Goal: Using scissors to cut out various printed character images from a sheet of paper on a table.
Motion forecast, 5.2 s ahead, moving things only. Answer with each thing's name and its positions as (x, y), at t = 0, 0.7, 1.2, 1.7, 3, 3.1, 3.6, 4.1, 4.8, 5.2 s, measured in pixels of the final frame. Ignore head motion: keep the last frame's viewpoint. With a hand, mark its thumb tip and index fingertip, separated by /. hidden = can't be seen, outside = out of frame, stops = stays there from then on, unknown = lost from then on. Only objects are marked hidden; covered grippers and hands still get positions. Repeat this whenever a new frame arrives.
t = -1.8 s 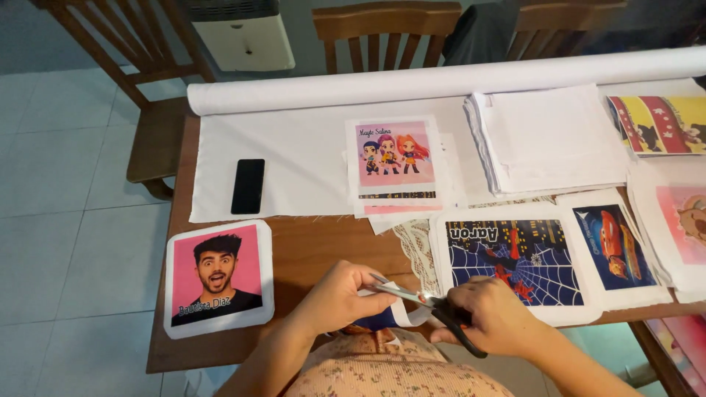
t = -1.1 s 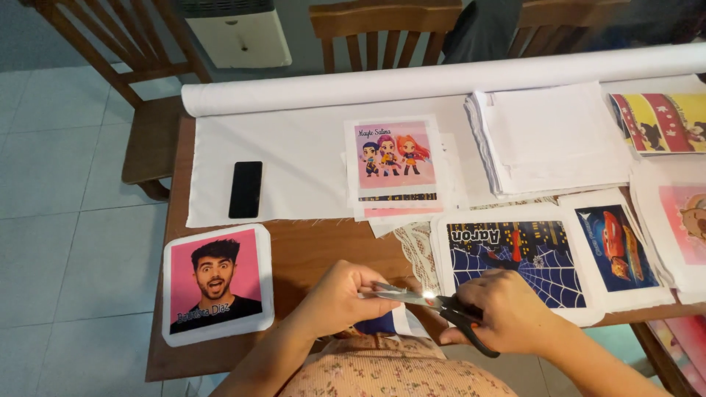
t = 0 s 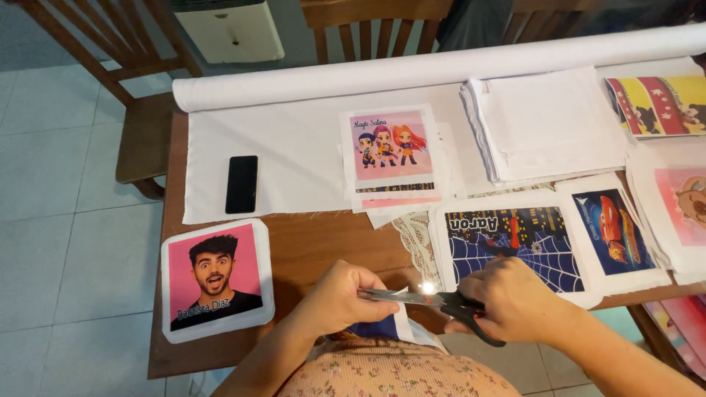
black-handled scissors: (437, 300) (421, 290) (469, 268) (439, 292) (432, 293) (431, 293) (434, 296) (434, 299) (439, 294) (457, 270)
dark blue car print with white border: (383, 324) (386, 304) (381, 280) (377, 290) (381, 315) (380, 314) (376, 316) (379, 322) (389, 329) (389, 302)
left hand: (398, 309)/(387, 313) (385, 321)/(383, 285) (334, 258)/(333, 255) (369, 272)/(370, 273) (395, 307)/(387, 302) (390, 306)/(383, 303) (386, 296)/(387, 294) (389, 308)/(387, 306) (402, 306)/(398, 310) (359, 310)/(347, 309)
right hand: (446, 330)/(478, 308) (407, 305)/(440, 301) (445, 285)/(467, 293) (427, 322)/(454, 301) (437, 329)/(477, 306) (439, 329)/(477, 306) (439, 338)/(477, 310) (441, 341)/(479, 313) (440, 339)/(467, 320) (437, 295)/(454, 293)

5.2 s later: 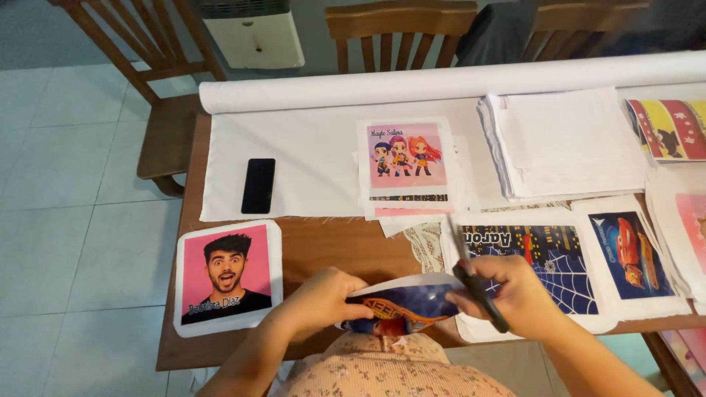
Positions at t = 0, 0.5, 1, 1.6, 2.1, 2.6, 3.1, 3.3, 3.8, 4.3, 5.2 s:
black-handled scissors: (469, 278) (459, 294) (424, 298) (429, 296) (438, 299) (437, 301) (438, 305) (438, 308) (440, 306) (436, 294) (468, 292)
dark blue car print with white border: (399, 305) (391, 287) (374, 313) (375, 316) (375, 322) (376, 326) (382, 332) (382, 334) (384, 337) (387, 334) (397, 294)
left hand: (368, 313)/(356, 310) (359, 267)/(357, 277) (390, 298)/(402, 294) (391, 296)/(411, 294) (389, 300)/(384, 311) (392, 303)/(387, 309) (402, 311)/(385, 320) (401, 315)/(388, 324) (402, 314)/(388, 329) (411, 310)/(410, 314) (370, 263)/(374, 276)
right hand: (447, 301)/(465, 301) (448, 322)/(477, 312) (422, 343)/(450, 311) (429, 336)/(467, 312) (443, 334)/(484, 315) (441, 342)/(487, 318) (445, 340)/(486, 317) (444, 347)/(483, 319) (443, 337)/(485, 320) (433, 338)/(455, 327) (459, 321)/(481, 314)

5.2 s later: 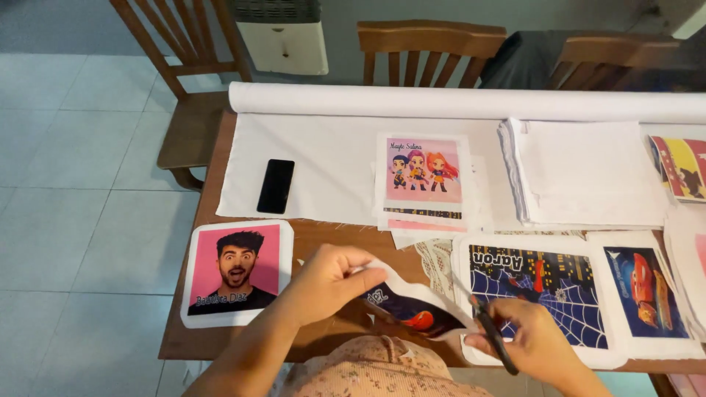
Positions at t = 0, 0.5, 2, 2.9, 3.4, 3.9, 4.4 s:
black-handled scissors: (479, 312) (440, 318) (450, 323) (457, 327) (466, 311) (450, 344) (424, 304)
dark blue car print with white border: (408, 308) (389, 334) (382, 341) (386, 349) (374, 324) (404, 331) (344, 305)
left hand: (385, 273)/(388, 286) (399, 321)/(420, 312) (409, 322)/(405, 323) (416, 329)/(397, 337) (368, 297)/(369, 301) (392, 343)/(404, 327) (295, 304)/(293, 301)
right hand: (468, 341)/(490, 336) (437, 363)/(473, 333) (458, 366)/(502, 344) (462, 357)/(507, 342) (456, 340)/(494, 330) (433, 347)/(447, 350) (402, 315)/(408, 313)

